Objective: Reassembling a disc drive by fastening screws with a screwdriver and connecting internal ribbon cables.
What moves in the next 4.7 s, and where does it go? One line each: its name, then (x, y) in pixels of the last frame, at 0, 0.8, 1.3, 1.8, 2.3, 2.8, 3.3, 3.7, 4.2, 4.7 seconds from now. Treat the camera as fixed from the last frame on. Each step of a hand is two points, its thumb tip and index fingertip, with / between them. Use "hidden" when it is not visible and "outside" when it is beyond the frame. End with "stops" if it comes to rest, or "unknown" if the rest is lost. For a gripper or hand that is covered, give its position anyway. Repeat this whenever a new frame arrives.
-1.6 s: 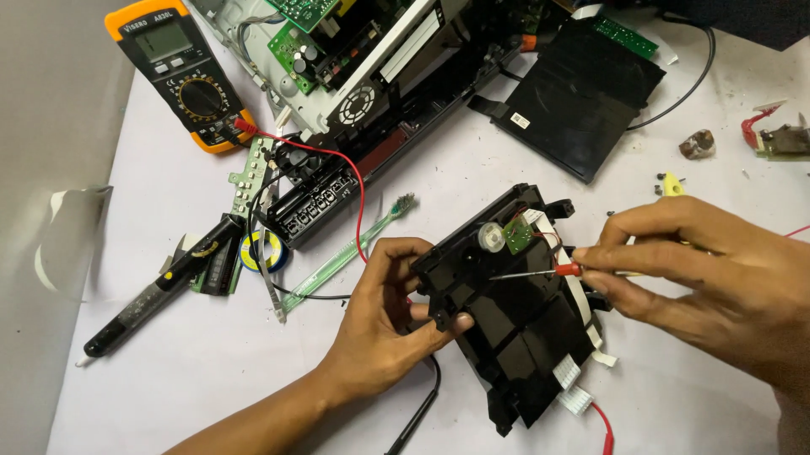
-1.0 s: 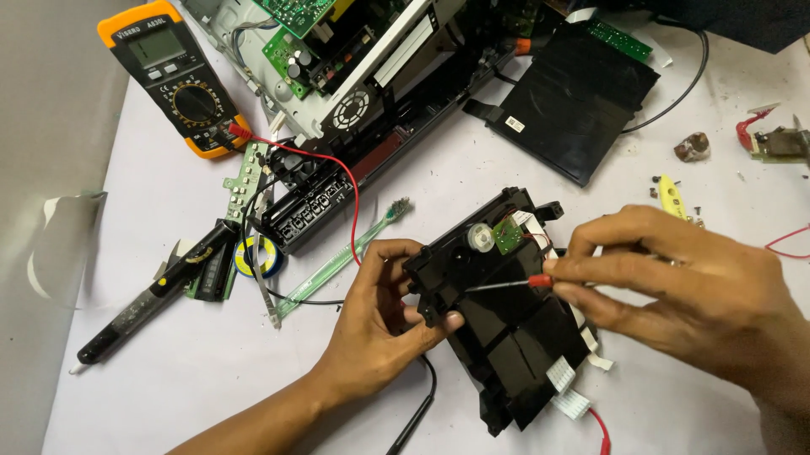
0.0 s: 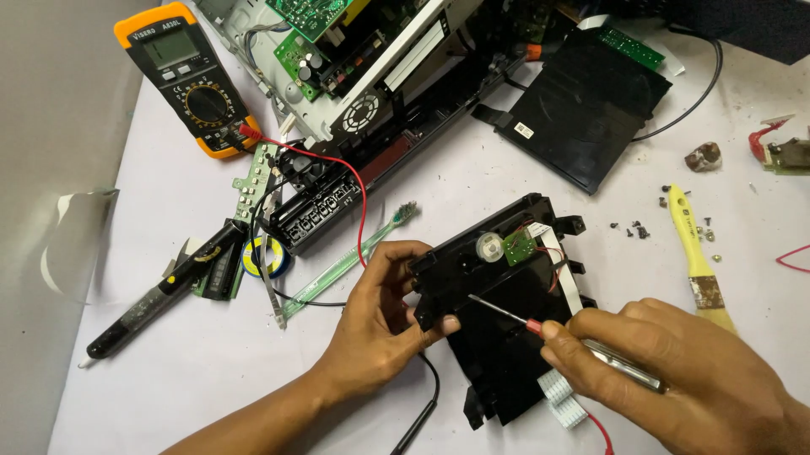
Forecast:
screwdriver with red collar: (557, 339) (566, 286) (556, 288) (549, 280) (545, 264) (547, 262) (554, 264) (551, 272) (552, 279) (554, 300)
right hand: (585, 429)/(552, 331) (582, 307)/(581, 273) (572, 306)/(574, 276) (559, 298)/(565, 273) (557, 286)/(543, 246) (562, 279)/(548, 245) (566, 278)/(556, 247) (565, 292)/(554, 253) (562, 289)/(555, 257) (599, 341)/(542, 290)

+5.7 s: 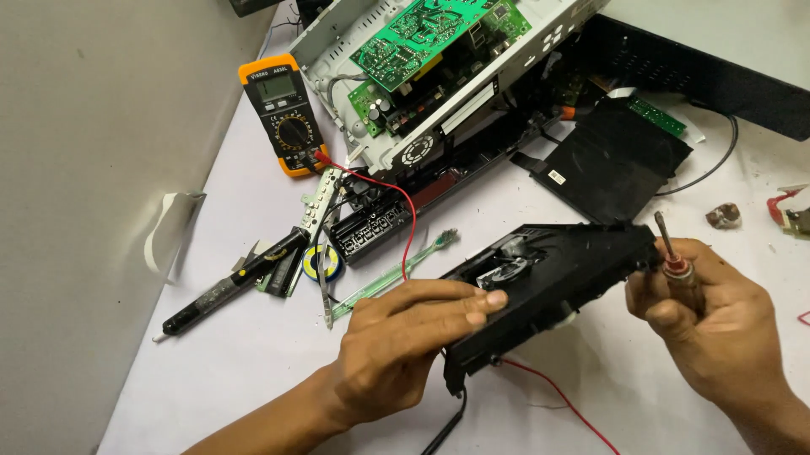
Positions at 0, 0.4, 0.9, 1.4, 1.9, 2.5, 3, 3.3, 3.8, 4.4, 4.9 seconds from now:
black disc drive mechanism: (547, 288) (521, 278) (524, 290) (523, 292) (525, 289) (562, 304) (565, 308) (566, 309) (561, 307) stops
screwdriver with red collar: (677, 268) (665, 280) (624, 311) (618, 325) (615, 317) (643, 341) (610, 338) (610, 337) (608, 346) (601, 351) (596, 343)
left hand: (440, 322)/(479, 317) (491, 351)/(490, 357) (514, 375)/(501, 378) (487, 352)/(498, 337) (481, 323)/(466, 288) (504, 358)/(493, 295) (513, 369)/(505, 304) (512, 366)/(505, 304) (506, 360)/(500, 301) stops
right hand: (658, 305)/(642, 256) (626, 313)/(613, 266) (611, 347)/(590, 298) (613, 346)/(597, 315) (601, 349)/(600, 326) (601, 363)/(619, 328) (556, 353)/(591, 318) (555, 353)/(592, 319) (583, 341)/(580, 317) (579, 347)/(576, 311) (571, 343)/(577, 292)

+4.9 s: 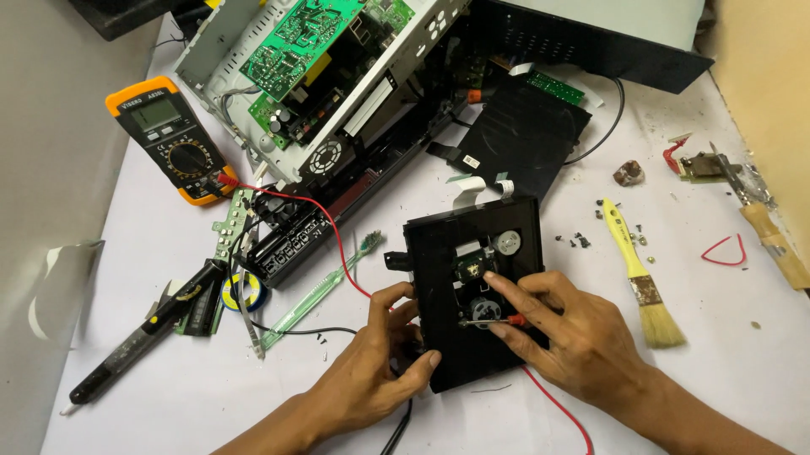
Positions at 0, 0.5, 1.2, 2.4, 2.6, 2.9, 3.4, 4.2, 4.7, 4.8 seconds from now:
black disc drive mechanism: (476, 292) (480, 295) (464, 288) (477, 299) (480, 301) (482, 303) (466, 295) (453, 284) stops
screwdriver with red collar: (518, 320) (517, 322) (575, 294) (587, 300) (578, 306) (582, 307) (598, 304) (582, 300) (574, 299) (572, 292)
left hand: (436, 355)/(424, 296) (436, 360)/(424, 302) (419, 341)/(407, 289) (418, 358)/(414, 315) (419, 357)/(417, 330) (424, 359)/(420, 331) (412, 330)/(413, 273) (403, 313)/(403, 266) stops
right hand: (497, 324)/(493, 274) (489, 329)/(493, 268) (547, 298)/(553, 268) (582, 305)/(603, 282) (579, 315)/(612, 299) (588, 323)/(629, 308) (625, 312)/(667, 293) (590, 298)/(624, 278) (581, 292)/(614, 274) (579, 282)/(606, 266)

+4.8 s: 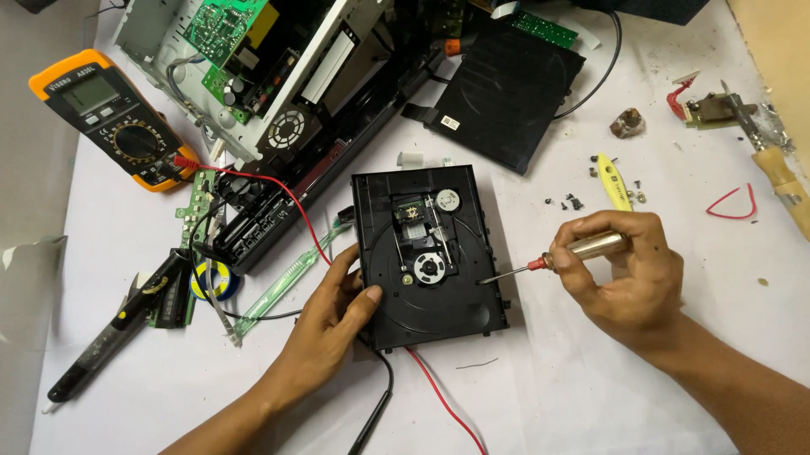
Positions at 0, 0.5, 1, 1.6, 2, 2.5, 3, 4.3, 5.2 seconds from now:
screwdriver with red collar: (552, 260) (548, 258) (548, 264) (558, 268) (556, 270) (555, 274) (556, 273) (479, 287) (481, 289)
left hand: (374, 291)/(373, 244) (378, 310)/(364, 278) (414, 338)/(421, 335) (435, 349)/(445, 347) (442, 345)/(432, 359) (437, 347)/(440, 352) (442, 339)/(419, 367) (425, 355)/(419, 364) (415, 358)/(436, 340)
right hand: (560, 249)/(588, 230) (551, 249)/(577, 236) (548, 252)/(576, 241) (557, 254)/(586, 247) (556, 254)/(586, 252) (552, 260)/(583, 258) (557, 261)/(589, 248) (483, 288)/(495, 271) (483, 293)/(500, 274)

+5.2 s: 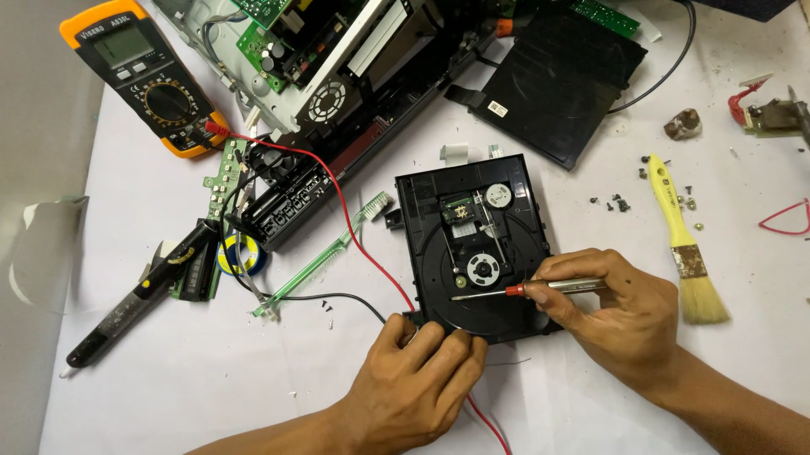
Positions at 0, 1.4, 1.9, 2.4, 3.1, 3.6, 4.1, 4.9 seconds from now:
screwdriver with red collar: (528, 289) (525, 292) (525, 293) (560, 264) (547, 277) (558, 272) (522, 226) (506, 224)
left hand: (458, 356)/(479, 339) (461, 361)/(482, 340) (459, 359)/(480, 340) (457, 364)/(461, 284) (434, 369)/(453, 281) (434, 366)/(422, 284) (420, 347)/(418, 288) (424, 349)/(417, 290)
right hand: (529, 293)/(550, 275) (529, 291)/(540, 281) (525, 299)/(535, 288) (570, 259)/(579, 252) (552, 285)/(560, 266) (568, 275)/(577, 256) (530, 228)/(529, 216) (510, 218)/(509, 213)

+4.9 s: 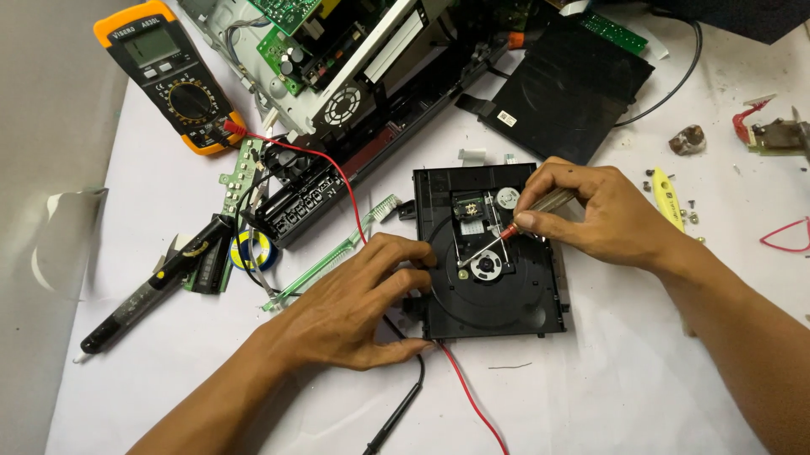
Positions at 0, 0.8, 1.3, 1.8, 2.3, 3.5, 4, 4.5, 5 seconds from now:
black disc drive mechanism: (489, 250) (489, 250) (489, 250) (489, 250) (489, 250) (489, 250) (489, 250) (489, 250) (473, 240)
screwdriver with red collar: (515, 227) (509, 228) (507, 228) (509, 227) (511, 230) (512, 233) (512, 232) (506, 235) (541, 216)
left hand: (432, 345)/(428, 287) (437, 344)/(429, 286) (440, 342)/(433, 288) (444, 336)/(430, 291) (457, 327)/(453, 331) (462, 348)/(471, 323) (464, 354)/(472, 327) (467, 356)/(474, 326) (430, 310)/(440, 301)
right hand: (519, 222)/(519, 217) (510, 222)/(509, 218) (512, 224)/(510, 216) (517, 220)/(514, 214) (517, 224)/(514, 219) (514, 228)/(511, 222) (514, 229)/(515, 223) (511, 246)/(506, 224) (557, 217)/(537, 199)

